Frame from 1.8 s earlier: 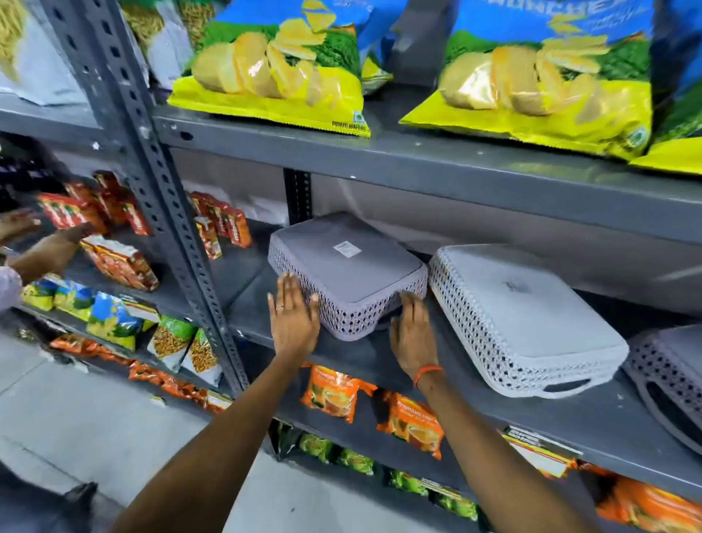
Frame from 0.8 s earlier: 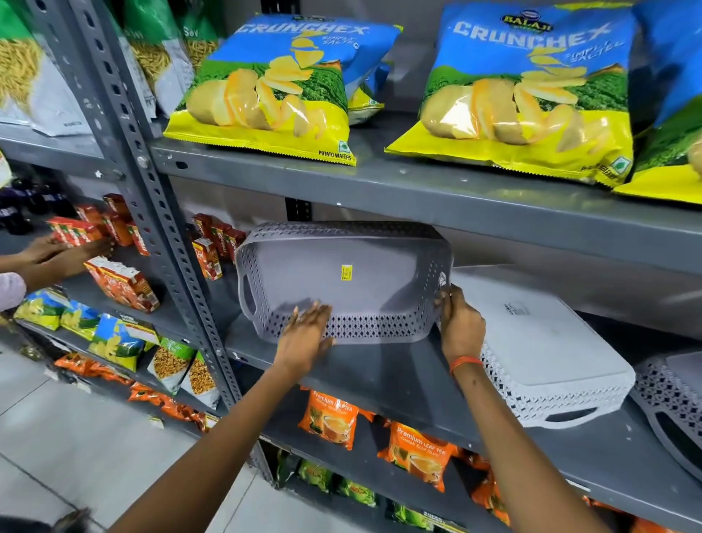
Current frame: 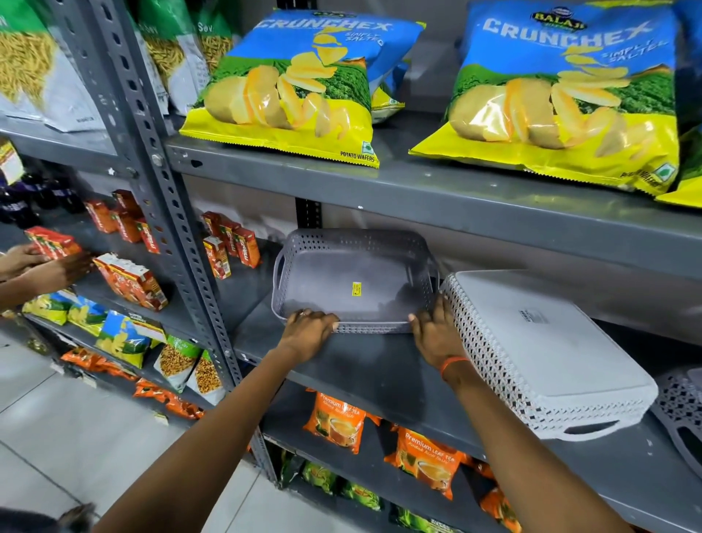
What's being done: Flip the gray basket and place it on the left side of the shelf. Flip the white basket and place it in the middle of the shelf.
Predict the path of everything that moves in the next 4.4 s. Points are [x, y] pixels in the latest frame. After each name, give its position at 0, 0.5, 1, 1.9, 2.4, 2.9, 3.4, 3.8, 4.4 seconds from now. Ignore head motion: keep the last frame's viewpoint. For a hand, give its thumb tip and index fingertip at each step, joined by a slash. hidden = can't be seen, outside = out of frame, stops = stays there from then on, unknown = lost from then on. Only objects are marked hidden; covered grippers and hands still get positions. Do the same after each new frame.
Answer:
gray plastic basket: [355, 281] [344, 297] [336, 307] [320, 303] stops
white plastic basket: [545, 349] [545, 349] [545, 349] [545, 349] [540, 348] [552, 345] [553, 337] [540, 343] [530, 346]
left hand: [331, 321]/[335, 319] [297, 324]/[300, 318] [274, 335]/[285, 326] [453, 358]/[441, 345] [613, 440]/[600, 430] [617, 427]/[615, 406] [542, 359]/[563, 363] [534, 377]/[491, 342] [466, 389]/[479, 394]
right hand: [412, 318]/[423, 321] [396, 358]/[385, 343] [379, 384]/[365, 363] [545, 372]/[535, 351] [673, 438]/[668, 413] [685, 433]/[675, 409] [620, 398]/[600, 385] [596, 409]/[588, 378] [609, 411]/[599, 403]

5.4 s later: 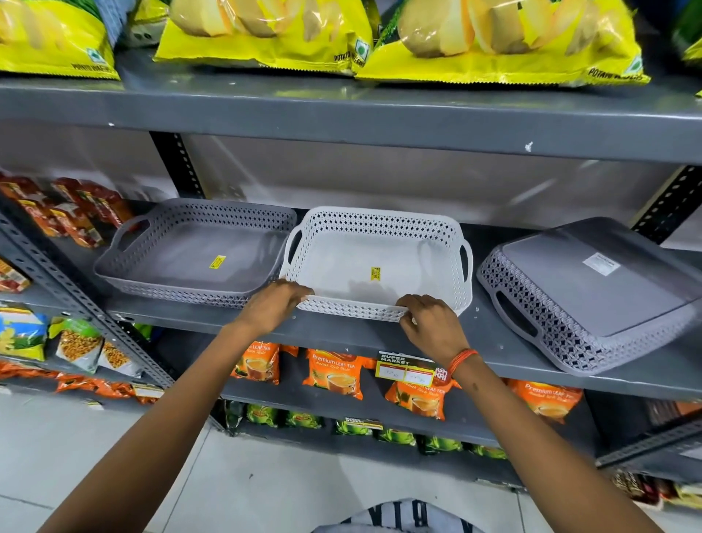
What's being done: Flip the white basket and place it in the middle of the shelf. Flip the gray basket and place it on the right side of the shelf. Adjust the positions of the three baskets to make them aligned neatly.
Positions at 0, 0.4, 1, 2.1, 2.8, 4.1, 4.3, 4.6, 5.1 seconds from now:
gray plastic basket: [200, 253] [200, 253] [200, 253] [200, 253] [200, 253] [200, 253] [200, 253] [200, 252] [211, 241]
gray plastic basket: [592, 291] [592, 291] [592, 291] [580, 252] [572, 255] [592, 290] [578, 287] [572, 284] [564, 269]
left hand: [298, 298]/[311, 291] [303, 299]/[310, 298] [499, 295]/[492, 295] [569, 254]/[582, 263] [547, 310]/[547, 318] [448, 289]/[449, 276] [367, 258]/[366, 240] [287, 248]/[275, 230] [286, 237]/[289, 224]
right hand: [406, 315]/[404, 308] [405, 315]/[402, 307] [556, 304]/[542, 287] [604, 316]/[586, 296] [603, 294]/[593, 300] [484, 292]/[483, 275] [456, 268]/[472, 252] [475, 274]/[486, 257] [471, 261]/[475, 235]

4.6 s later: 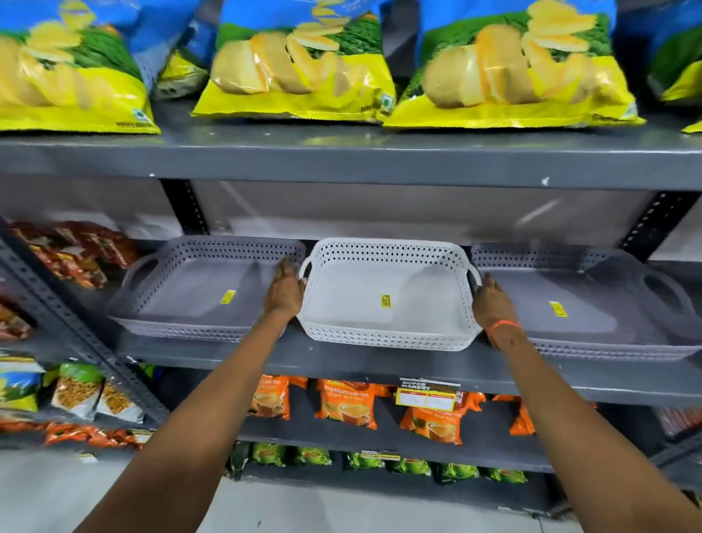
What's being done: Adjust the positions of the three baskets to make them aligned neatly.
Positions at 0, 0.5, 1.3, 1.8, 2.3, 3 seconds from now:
gray plastic basket: [208, 288] [218, 277] [205, 297] stops
white plastic basket: [388, 292] [387, 279] [388, 304] stops
gray plastic basket: [581, 300] [571, 286] [583, 311] [593, 315] stops
left hand: [301, 280]/[287, 262] [298, 269]/[299, 256] [289, 297]/[291, 278] [296, 295]/[293, 280] [299, 294]/[296, 282] [300, 294]/[290, 275]
right hand: [485, 296]/[494, 278] [480, 283]/[480, 258] [488, 313]/[490, 280] stops

